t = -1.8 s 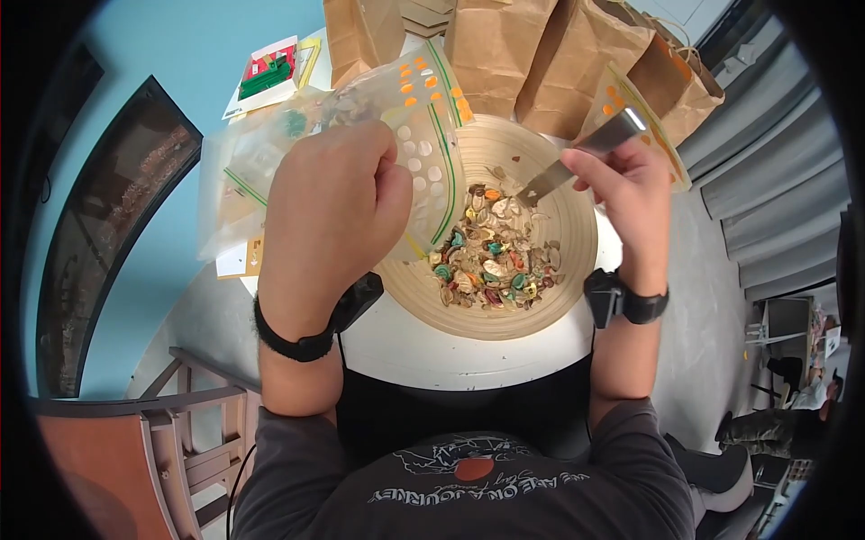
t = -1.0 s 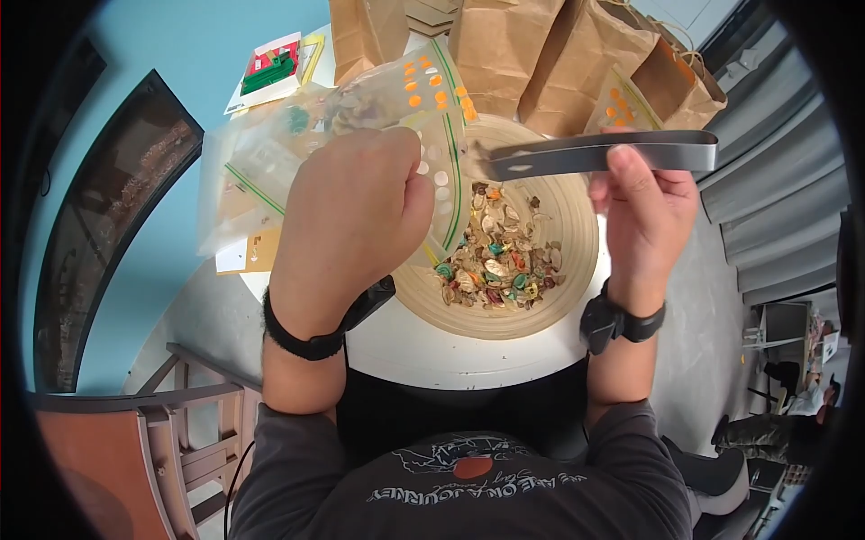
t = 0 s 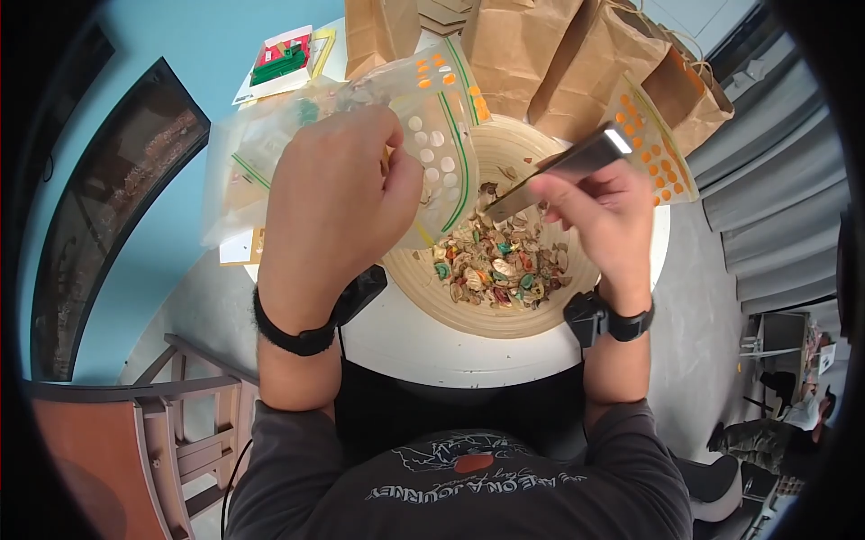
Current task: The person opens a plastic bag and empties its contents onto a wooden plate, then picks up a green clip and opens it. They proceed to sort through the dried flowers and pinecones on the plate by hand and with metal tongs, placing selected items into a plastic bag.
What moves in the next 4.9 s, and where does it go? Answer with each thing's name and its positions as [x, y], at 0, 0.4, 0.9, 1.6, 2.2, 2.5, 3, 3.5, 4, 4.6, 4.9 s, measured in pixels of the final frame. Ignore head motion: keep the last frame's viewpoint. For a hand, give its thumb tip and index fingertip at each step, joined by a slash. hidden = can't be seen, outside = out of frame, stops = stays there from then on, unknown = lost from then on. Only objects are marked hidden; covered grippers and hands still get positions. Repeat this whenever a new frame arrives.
metal tongs: [557, 173] [594, 163] [517, 161] [552, 153] [564, 190] [513, 189] [417, 247] stops
zip bag with orange dots: [423, 165] [429, 167] [420, 161] [425, 163] [395, 154] [373, 153] [352, 160] [379, 180] [378, 170] [370, 176] [381, 178]
left hand: [391, 150]/[387, 150] [400, 159]/[390, 163] [383, 148]/[372, 164] [386, 155]/[384, 156] [342, 138]/[342, 142] [327, 138]/[326, 134] [304, 143]/[302, 131] [356, 172]/[351, 173] [334, 143]/[333, 150] [330, 157]/[324, 163] [342, 164]/[339, 165]
right hand: [530, 187]/[542, 187] [592, 153]/[594, 145] [513, 168]/[526, 169] [567, 156]/[574, 158] [607, 163]/[617, 157] [558, 174]/[578, 163] [512, 214]/[519, 194] [508, 221]/[513, 207] [481, 207]/[484, 174] [466, 278]/[460, 258] [489, 248]/[490, 236]

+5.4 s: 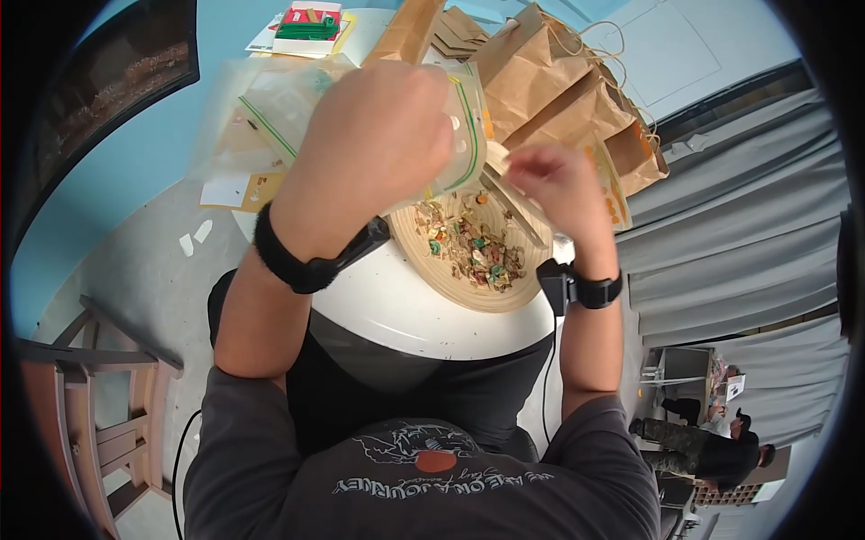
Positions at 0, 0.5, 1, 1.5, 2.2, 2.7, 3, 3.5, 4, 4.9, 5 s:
zip bag with orange dots: [457, 135] [437, 121] [444, 127] [463, 141] [471, 154] [476, 162] [480, 164] [477, 164] [475, 160] stops
left hand: [427, 109]/[415, 109] [403, 85]/[395, 84] [410, 95]/[400, 98] [438, 117]/[425, 118] [454, 128]/[440, 128] [458, 132]/[443, 132] [462, 137]/[448, 137] [462, 134]/[447, 133] [455, 129]/[442, 126] stops
right hand: [506, 184]/[508, 165] [472, 212]/[473, 200] [455, 188]/[454, 182] [516, 136]/[515, 117] [502, 189]/[506, 183] [523, 251]/[522, 238] [524, 252]/[522, 242] [517, 232]/[519, 218] [502, 275]/[499, 265] [489, 249]/[490, 234] [484, 255]/[484, 239]

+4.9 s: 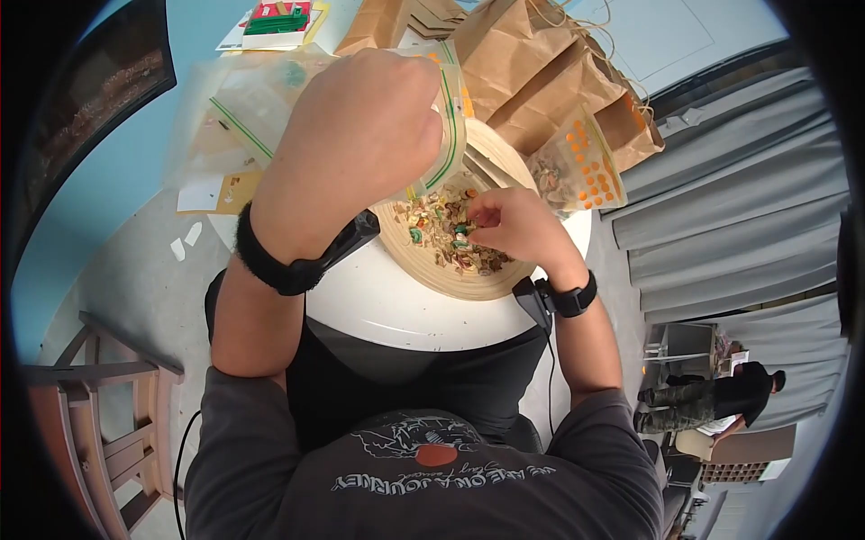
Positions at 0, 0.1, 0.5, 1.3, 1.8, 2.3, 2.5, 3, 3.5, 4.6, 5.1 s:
right hand: [474, 234]/[475, 218] [469, 240]/[469, 223] [468, 242]/[468, 231] [466, 247]/[467, 234] [467, 235]/[469, 221] [468, 230]/[472, 216] [459, 239]/[463, 224] [492, 165]/[497, 150] [434, 227]/[436, 220] [464, 224]/[465, 197] [464, 224]/[463, 210]

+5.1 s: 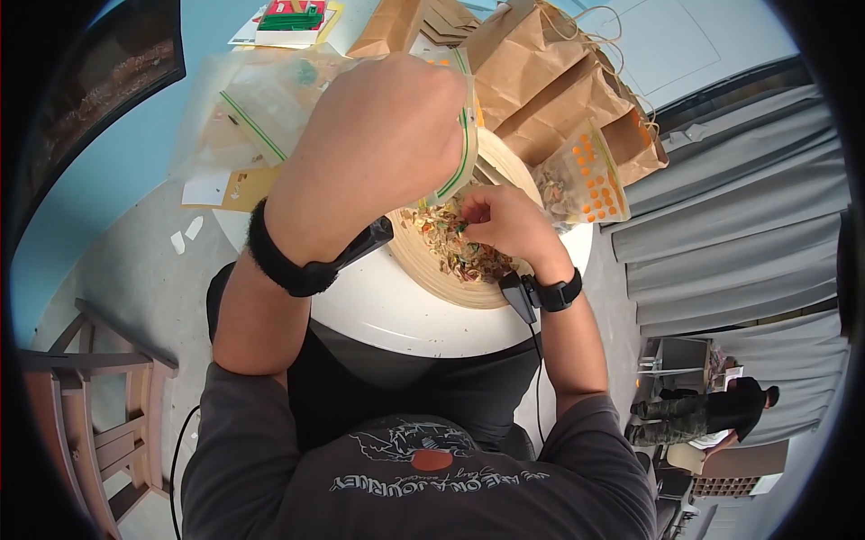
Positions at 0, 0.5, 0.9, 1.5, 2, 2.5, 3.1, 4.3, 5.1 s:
left hand: [435, 114]/[418, 114] [437, 115]/[420, 115] [439, 119]/[424, 117] [434, 112]/[420, 114] [430, 107]/[417, 108] [436, 113]/[421, 113] [429, 106]/[413, 108] [423, 106]/[408, 106] [461, 227]/[433, 203]
right hand: [470, 232]/[469, 218] [473, 233]/[469, 220] [507, 132]/[507, 117] [479, 242]/[479, 234] [487, 211]/[491, 197] [472, 270]/[471, 260] [484, 254]/[485, 248] [490, 204]/[490, 195] [546, 275]/[543, 274]

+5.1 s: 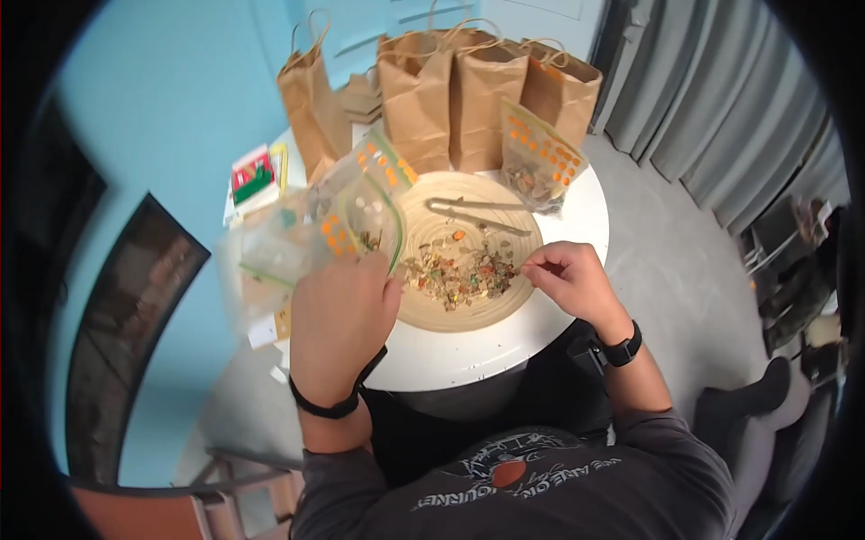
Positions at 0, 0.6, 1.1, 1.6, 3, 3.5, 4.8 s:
zip bag with orange dots: [358, 236] [364, 226] [346, 246] [342, 246] [492, 246] [523, 248] [456, 351]
left hand: [402, 285]/[372, 281] [368, 267]/[353, 277] [345, 293]/[327, 304] [351, 301]/[335, 312] [367, 278]/[354, 244] [431, 270]/[425, 268] [434, 341]/[428, 337]
right hand: [529, 267]/[529, 267] [541, 263]/[538, 262] [473, 234]/[469, 232] [445, 198]/[439, 198] [526, 177]/[523, 132] [559, 196]/[556, 174] [472, 322]/[474, 312]

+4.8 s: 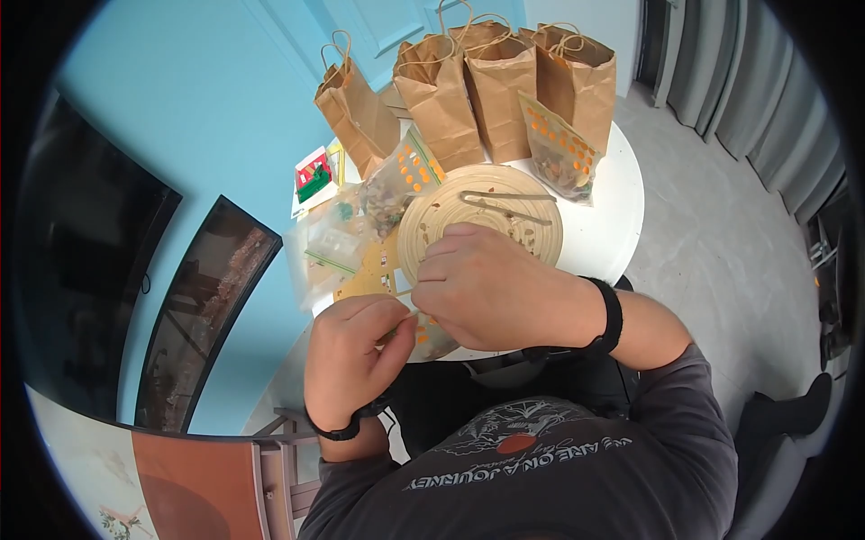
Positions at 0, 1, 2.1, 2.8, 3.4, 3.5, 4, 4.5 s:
zip bag with orange dots: [426, 331] [461, 313] [494, 182] [563, 136] [559, 148] stops
zip bag with orange dots: [558, 151] [558, 151] [616, 167] [676, 194] [607, 185] [602, 192] [611, 190] [617, 215]
zip bag with orange dots: [399, 182] [399, 182] [399, 182] [399, 182] [410, 153] [404, 153] [361, 191] [378, 243]
left hand: [408, 322]/[402, 319] [400, 319]/[361, 330] [423, 105]/[438, 137] [565, 94]/[563, 115] [436, 158]/[416, 163] [420, 161]/[405, 166] [320, 164]/[328, 175] [328, 211]/[340, 213]
right hand: [440, 309]/[440, 302] [516, 276]/[528, 259] [640, 131]/[644, 140] [692, 158]/[694, 164] [611, 153]/[618, 161] [599, 166]/[613, 167] [594, 189]/[635, 158] [636, 200]/[666, 170]

